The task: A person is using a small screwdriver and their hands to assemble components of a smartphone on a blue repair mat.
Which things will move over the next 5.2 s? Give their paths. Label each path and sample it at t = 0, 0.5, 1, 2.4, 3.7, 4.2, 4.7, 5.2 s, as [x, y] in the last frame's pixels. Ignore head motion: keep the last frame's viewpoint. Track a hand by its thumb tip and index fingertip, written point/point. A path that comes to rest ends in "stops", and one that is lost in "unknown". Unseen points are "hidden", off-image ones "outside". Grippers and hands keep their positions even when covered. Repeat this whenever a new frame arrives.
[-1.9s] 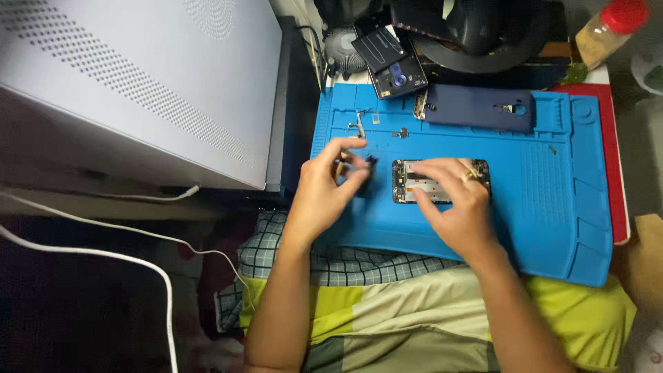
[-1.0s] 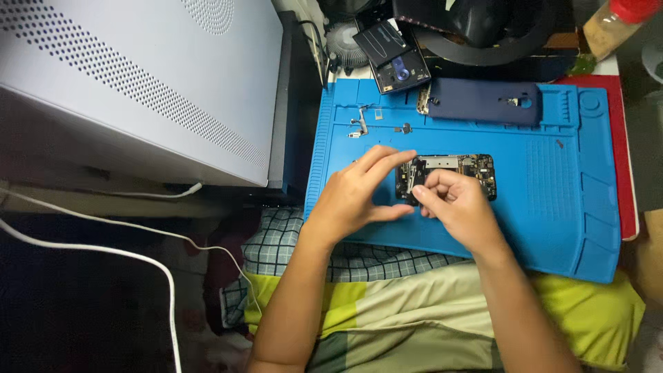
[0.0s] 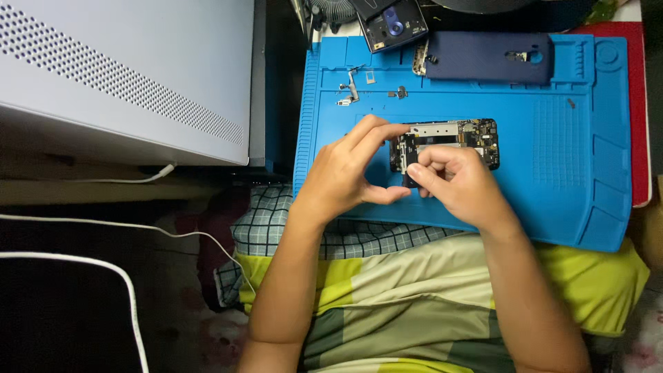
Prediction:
small black phone speaker module: [408, 160] [399, 146] [398, 146] [395, 147] [397, 146] [397, 146] [398, 147] [397, 159]
small gold screwdriver: hidden hidden hidden hidden [327, 92] [329, 91] [343, 97] [378, 117]
left hand: [407, 192]/[408, 131] [396, 173]/[394, 124] [396, 170]/[395, 122] [395, 170]/[391, 125] [346, 93]/[340, 86] [347, 93]/[341, 86] [350, 94]/[347, 85] [386, 118]/[386, 106]
right hand: [410, 169]/[415, 182] [414, 169]/[419, 135] [414, 169]/[415, 142] [402, 164]/[401, 151] [398, 162]/[398, 150] [402, 154]/[399, 150] [403, 152]/[400, 151] [401, 152]/[405, 152]

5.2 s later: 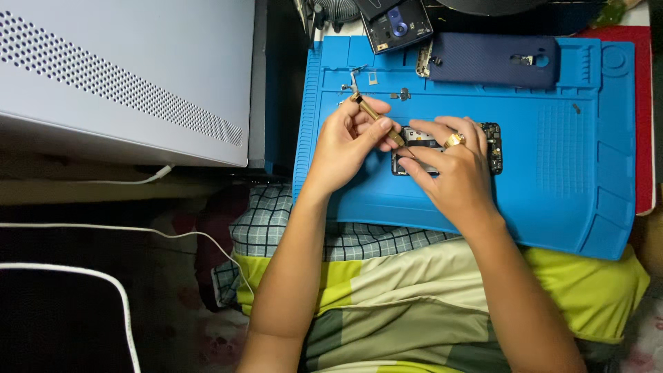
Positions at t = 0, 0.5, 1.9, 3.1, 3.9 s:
small gold screwdriver: [379, 120] [379, 121] [390, 117] [363, 114] [374, 117]
left hand: [388, 122]/[388, 109] [388, 123]/[388, 109] [400, 129]/[393, 87] [373, 105]/[346, 76] [391, 113]/[364, 85]
right hand: [402, 157]/[406, 156] [405, 155]/[408, 157] [392, 186]/[399, 155] [400, 153]/[403, 139] [404, 146]/[413, 146]

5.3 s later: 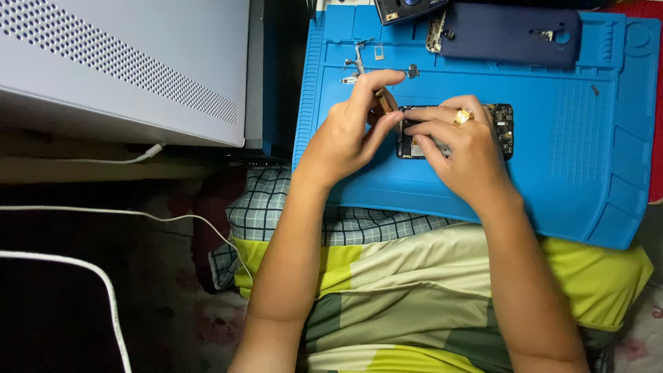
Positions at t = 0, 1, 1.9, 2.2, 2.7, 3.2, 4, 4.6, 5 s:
small gold screwdriver: [385, 100] hidden hidden hidden hidden hidden hidden [342, 72] [344, 73]
left hand: [399, 115]/[399, 79] [410, 124]/[437, 90] [406, 129]/[440, 97] [410, 131]/[443, 105] [410, 127]/[444, 105] [409, 129]/[443, 101] [407, 128]/[437, 93] [352, 71]/[329, 26] [348, 71]/[335, 41]

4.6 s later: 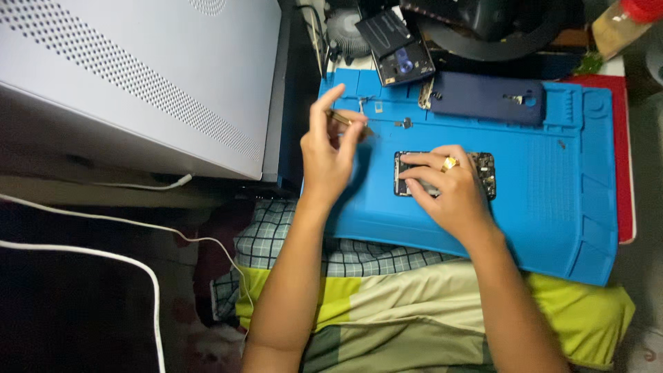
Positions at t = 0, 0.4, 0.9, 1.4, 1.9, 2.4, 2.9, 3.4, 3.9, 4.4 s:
small gold screwdriver: [349, 122] [350, 122] [366, 130] [388, 143] [388, 145] [391, 146] [375, 133] [371, 132] [364, 131] [381, 136]
left hand: [358, 121]/[341, 86] [354, 121]/[344, 98] [370, 128]/[357, 96] [389, 145]/[385, 108] [388, 146]/[388, 110] [399, 149]/[398, 117] [382, 133]/[374, 106] [380, 129]/[366, 102] [372, 126]/[348, 98] [401, 138]/[385, 110]
right hand: [407, 174]/[404, 178] [405, 174]/[405, 179] [416, 167]/[417, 157] [419, 165]/[423, 168] [422, 164]/[423, 168] [421, 166]/[425, 168] [405, 179]/[409, 162] [401, 184]/[409, 161] [396, 193]/[423, 169] [395, 193]/[425, 174]

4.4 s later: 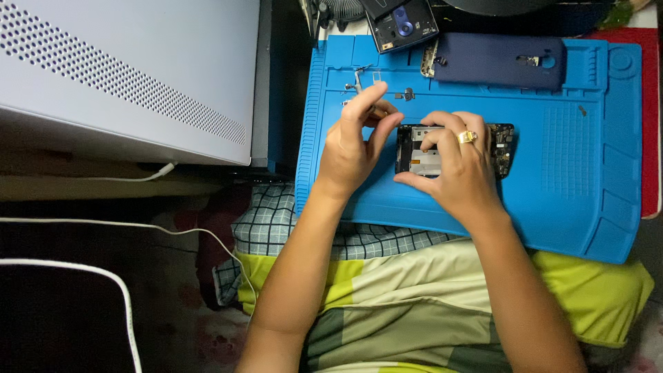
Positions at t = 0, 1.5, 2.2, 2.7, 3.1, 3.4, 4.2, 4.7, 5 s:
small gold screwdriver: [377, 112] hidden [410, 108] [410, 110] [411, 110] [407, 108] [384, 96] [357, 90] [357, 90]
left hand: [400, 113]/[380, 82] [414, 113]/[427, 94] [416, 115]/[429, 81] [411, 114]/[430, 81] [416, 118]/[432, 83] [417, 117]/[424, 77] [391, 102]/[383, 62] [362, 95]/[343, 63] [363, 95]/[344, 63]
right hand: [396, 173]/[427, 152] [392, 176]/[415, 144] [393, 175]/[410, 142] [394, 175]/[410, 143] [395, 174]/[414, 144] [395, 174]/[411, 143] [395, 173]/[412, 134] [396, 171]/[409, 132] [407, 153]/[419, 126]

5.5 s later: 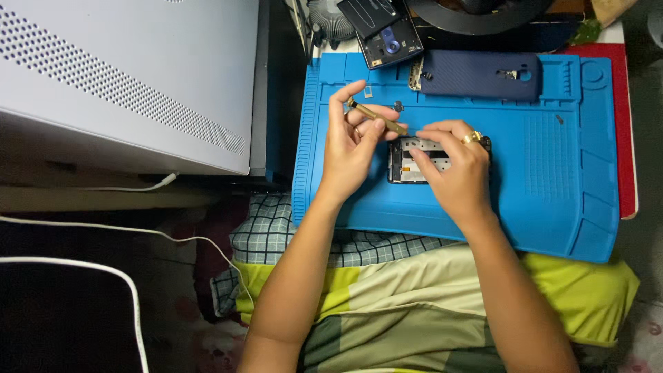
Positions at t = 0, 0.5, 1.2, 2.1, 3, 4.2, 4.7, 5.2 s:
small gold screwdriver: [377, 117] [383, 122] [382, 122] [363, 119] [377, 125] [397, 137] hidden hidden
left hand: [380, 120]/[362, 85] [383, 123]/[368, 89] [383, 123]/[370, 89] [375, 121]/[356, 87] [390, 129]/[374, 94] [406, 134]/[416, 113] stops
right hand: [413, 146]/[419, 136] [419, 143]/[422, 147] [417, 143]/[423, 149] [413, 149]/[419, 151] [415, 147]/[421, 152] [407, 155]/[411, 157] stops

